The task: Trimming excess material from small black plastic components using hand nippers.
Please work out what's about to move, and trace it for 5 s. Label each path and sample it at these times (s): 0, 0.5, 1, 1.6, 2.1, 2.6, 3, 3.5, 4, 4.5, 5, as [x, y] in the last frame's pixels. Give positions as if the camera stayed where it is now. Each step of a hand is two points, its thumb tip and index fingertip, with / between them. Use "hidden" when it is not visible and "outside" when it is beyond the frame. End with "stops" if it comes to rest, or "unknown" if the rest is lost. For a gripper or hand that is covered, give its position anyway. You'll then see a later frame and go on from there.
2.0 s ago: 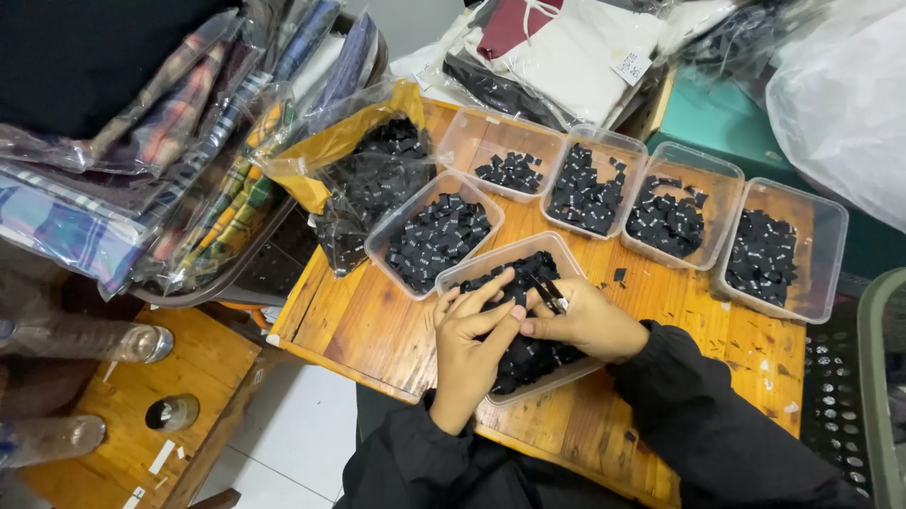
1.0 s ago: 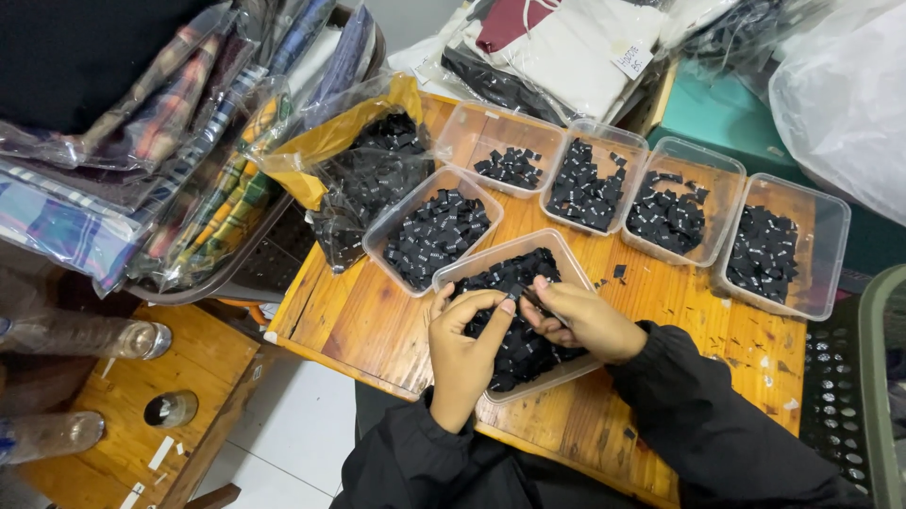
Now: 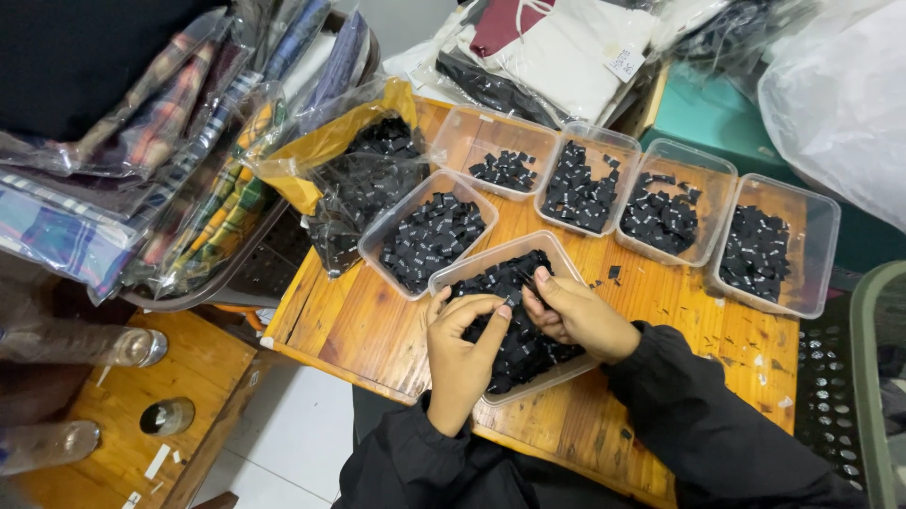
black thread nippers: [539, 294] [557, 282] [649, 209] [595, 278] [568, 289] [559, 274] [556, 283] [561, 275] [554, 291] [543, 307] [544, 306]
small black label: hidden hidden hidden [515, 313] [524, 301] [510, 297] [517, 297] [526, 291] [514, 289] stops
left hand: [509, 308]/[511, 309] [521, 318]/[515, 307] [533, 366]/[513, 343] [512, 310]/[522, 311] [529, 307]/[529, 298] [505, 300]/[514, 294] [508, 302]/[518, 296] [522, 297]/[527, 294] [511, 291]/[515, 291] stops
right hand: [535, 264]/[532, 312] [522, 290]/[520, 293] [623, 202]/[622, 202] [556, 277]/[542, 278] [528, 307]/[528, 297] [536, 285]/[535, 290] [522, 298]/[516, 289] [530, 290]/[526, 287] [559, 252]/[534, 299] [530, 275]/[533, 318] [529, 273]/[540, 318]

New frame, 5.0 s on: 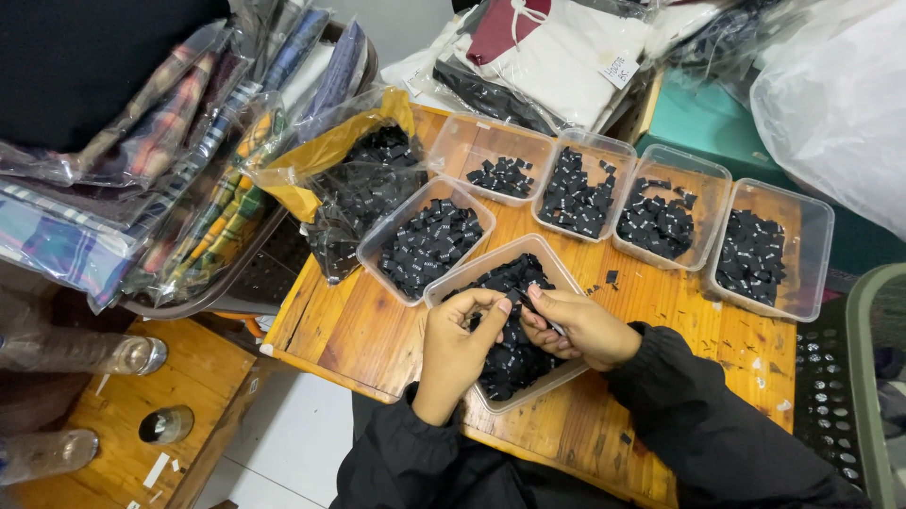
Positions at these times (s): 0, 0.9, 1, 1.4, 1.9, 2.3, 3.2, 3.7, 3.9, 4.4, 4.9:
black thread nippers: [541, 312] [558, 276] [556, 276] [556, 274] [677, 206] [696, 198] [563, 286] [558, 281] [552, 285] [554, 284] hidden
small black label: [514, 297] [519, 297] [519, 297] [524, 291] [622, 212] hidden hidden hidden hidden hidden hidden
left hand: [510, 300]/[514, 301] [510, 302]/[515, 303] [509, 301]/[513, 304] [501, 300]/[508, 299] [509, 306]/[518, 302] [515, 309]/[521, 296] [484, 295]/[500, 265] [453, 279]/[501, 267] [450, 278]/[501, 268] [456, 280]/[497, 265] [480, 286]/[510, 263]
right hand: [526, 279]/[537, 324] [530, 284]/[526, 283] [531, 283]/[526, 283] [532, 282]/[527, 281] [634, 209]/[636, 215] [659, 201]/[672, 212] [536, 293]/[537, 295] [527, 284]/[520, 284] [526, 295]/[515, 292] [529, 312]/[525, 291] [507, 323]/[497, 320]

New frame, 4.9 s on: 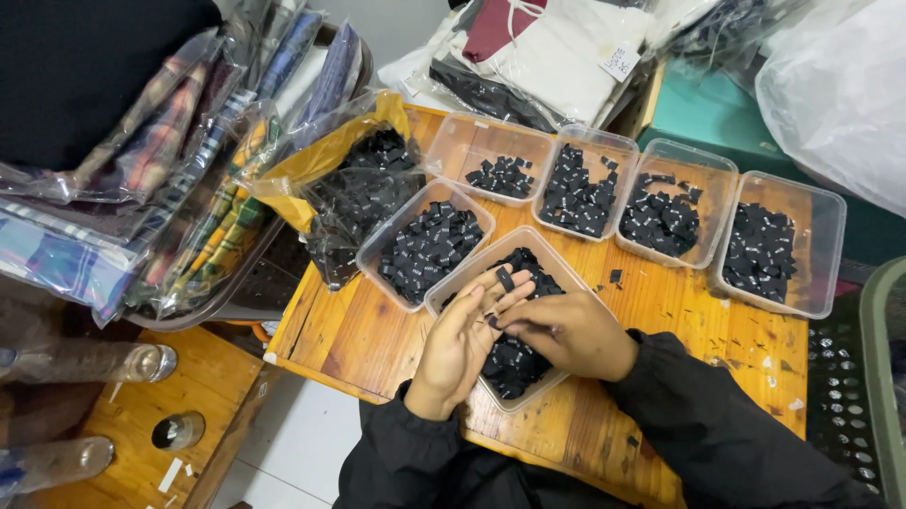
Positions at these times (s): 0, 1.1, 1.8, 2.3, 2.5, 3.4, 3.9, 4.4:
black thread nippers: hidden [566, 274] [573, 264] [563, 167] [548, 147] [566, 261] [552, 272] [556, 269]
small black label: [494, 321] [521, 295] [534, 290] hidden hidden hidden hidden hidden
left hand: [478, 292]/[509, 266] [513, 303]/[512, 293] [525, 315]/[532, 317] [537, 381]/[517, 348] [512, 364]/[515, 359] [510, 286]/[516, 279] [497, 274]/[504, 270] [490, 268]/[506, 265]
right hand: [508, 328]/[497, 325] [533, 289]/[526, 287] [544, 273]/[547, 282] [534, 174]/[540, 183] [527, 155]/[526, 161] [529, 273]/[525, 266] [520, 283]/[524, 285] [525, 282]/[527, 286]

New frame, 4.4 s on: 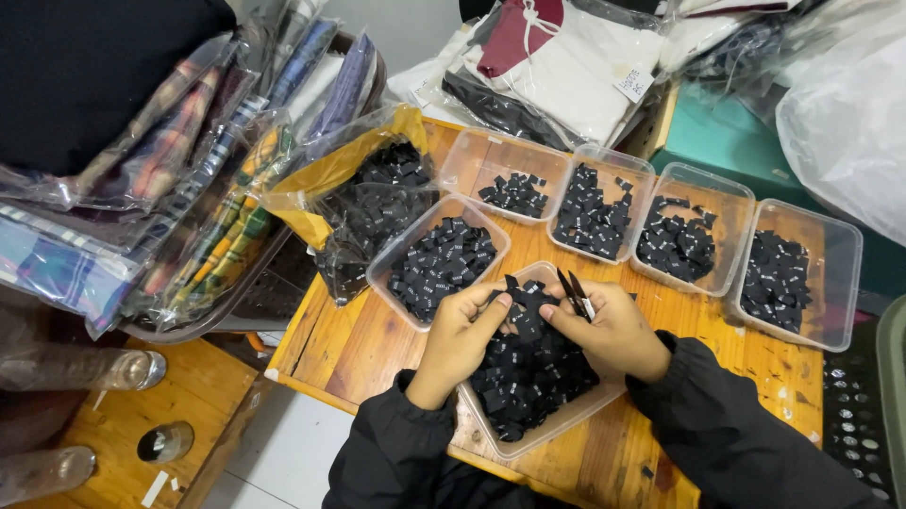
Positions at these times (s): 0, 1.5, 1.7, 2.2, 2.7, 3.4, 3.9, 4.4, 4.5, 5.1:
black thread nippers: [578, 297] [580, 293] [585, 292] [581, 303] [560, 329] [572, 311] [585, 275] [550, 318] [550, 319] [578, 288]
small black label: [528, 300] [532, 296] [522, 324] [518, 321] [523, 319] [531, 316] [524, 313] [527, 300] [527, 298] [538, 303]
left hand: [513, 295]/[529, 292] [515, 305]/[525, 270] [509, 308]/[514, 253] [508, 289]/[540, 315] [526, 313]/[535, 308] [527, 309]/[532, 297] [529, 309]/[531, 302] [520, 297]/[528, 298] [522, 299]/[530, 298] [530, 313]/[532, 306]
right hand: [546, 309]/[547, 313] [558, 293]/[553, 297] [555, 293]/[559, 295] [553, 302]/[557, 300] [534, 322]/[530, 324] [541, 315]/[539, 313] [587, 280]/[557, 280] [552, 301]/[532, 335] [551, 300]/[532, 336] [555, 295]/[552, 299]

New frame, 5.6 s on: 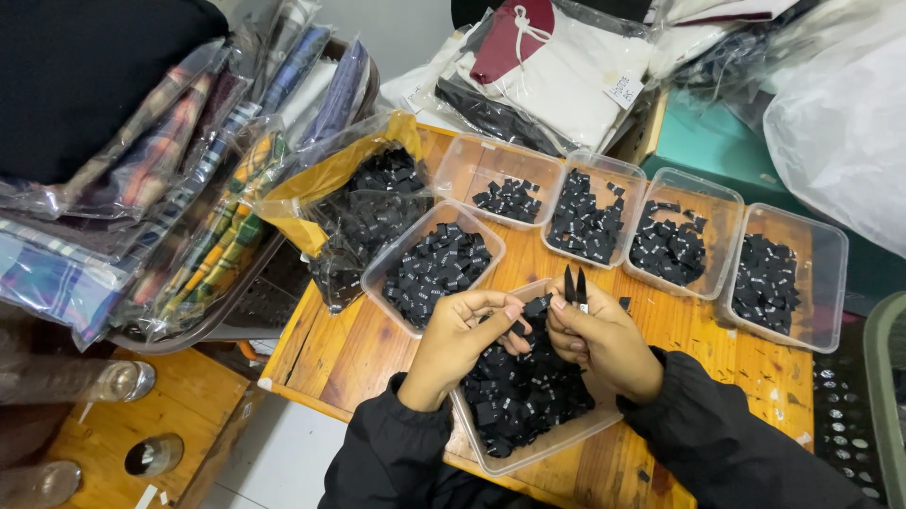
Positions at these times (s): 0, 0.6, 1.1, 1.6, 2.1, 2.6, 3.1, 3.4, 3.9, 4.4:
black thread nippers: [576, 291] [583, 292] [572, 302] [574, 301] [577, 298] [575, 301] [548, 333] [545, 328] stops
left hand: [519, 308]/[527, 304] [532, 328]/[537, 313] [523, 314]/[527, 298] [529, 323]/[540, 310] [497, 293]/[522, 314] [541, 320]/[542, 323] [547, 322]/[545, 336] [538, 319]/[538, 336] [539, 319]/[543, 331] [542, 317]/[545, 332]
right hand: [555, 297]/[554, 305] [552, 302]/[548, 299] [540, 318]/[539, 315] [539, 314]/[534, 309] [546, 315]/[548, 309] [542, 319]/[545, 313] [543, 304]/[534, 353] [540, 305]/[543, 353] stops

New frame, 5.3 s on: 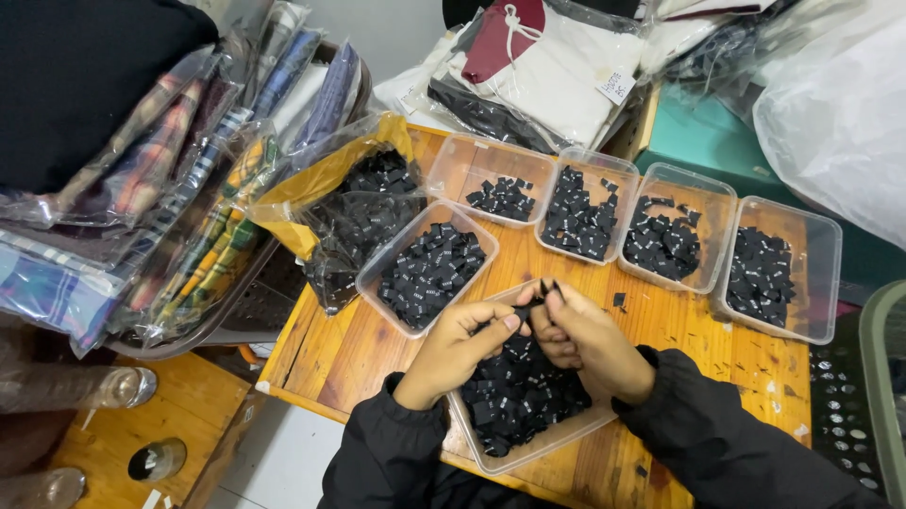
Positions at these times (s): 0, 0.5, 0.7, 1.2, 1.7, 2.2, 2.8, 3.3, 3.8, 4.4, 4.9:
black thread nippers: [551, 294] [569, 290] [621, 254] [689, 209] [615, 274] [565, 302] [572, 292] [559, 327] [541, 320] stops
small black label: [524, 310] [528, 319] [571, 286] hidden hidden hidden hidden hidden hidden hidden hidden
left hand: [518, 318]/[526, 333] [495, 300]/[522, 324] [491, 299]/[525, 314] [509, 318]/[530, 298] [524, 324]/[528, 309] [516, 318]/[519, 298] [507, 307]/[523, 310] [516, 311]/[532, 313] [520, 317]/[531, 320] [527, 321]/[537, 325] [529, 321]/[538, 328]
right hand: [549, 288]/[519, 302] [537, 311]/[535, 309] [578, 276]/[575, 267] [657, 225]/[665, 224] [571, 299]/[562, 288] [525, 324]/[526, 308] [537, 303]/[531, 297] [517, 325]/[516, 321] [546, 287]/[538, 344] [545, 288]/[549, 345] [541, 290]/[553, 344]

